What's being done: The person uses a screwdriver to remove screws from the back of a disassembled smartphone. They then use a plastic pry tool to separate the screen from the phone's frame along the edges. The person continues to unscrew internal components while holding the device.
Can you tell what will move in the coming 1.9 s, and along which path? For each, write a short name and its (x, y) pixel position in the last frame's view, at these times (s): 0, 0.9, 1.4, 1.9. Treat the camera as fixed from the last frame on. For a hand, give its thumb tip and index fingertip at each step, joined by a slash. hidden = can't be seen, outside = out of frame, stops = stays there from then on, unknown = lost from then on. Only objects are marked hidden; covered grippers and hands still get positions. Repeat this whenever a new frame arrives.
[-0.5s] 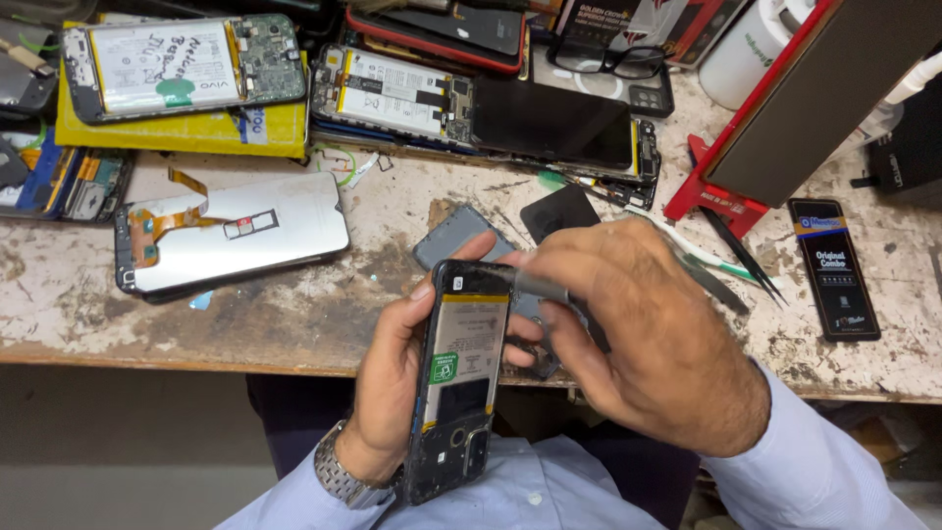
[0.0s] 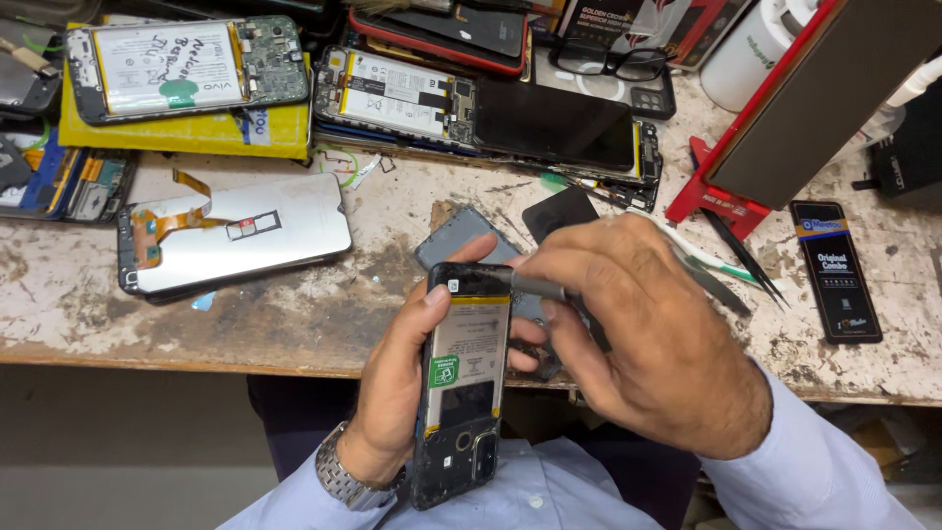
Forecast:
small silver screwdriver: (539, 286) (530, 275) (525, 271) (532, 266)
left hand: (439, 285)/(494, 239) (409, 269)/(498, 240) stops
right hand: (539, 313)/(538, 257) (553, 304)/(542, 285) (538, 305)/(533, 278) (545, 265)/(534, 251)

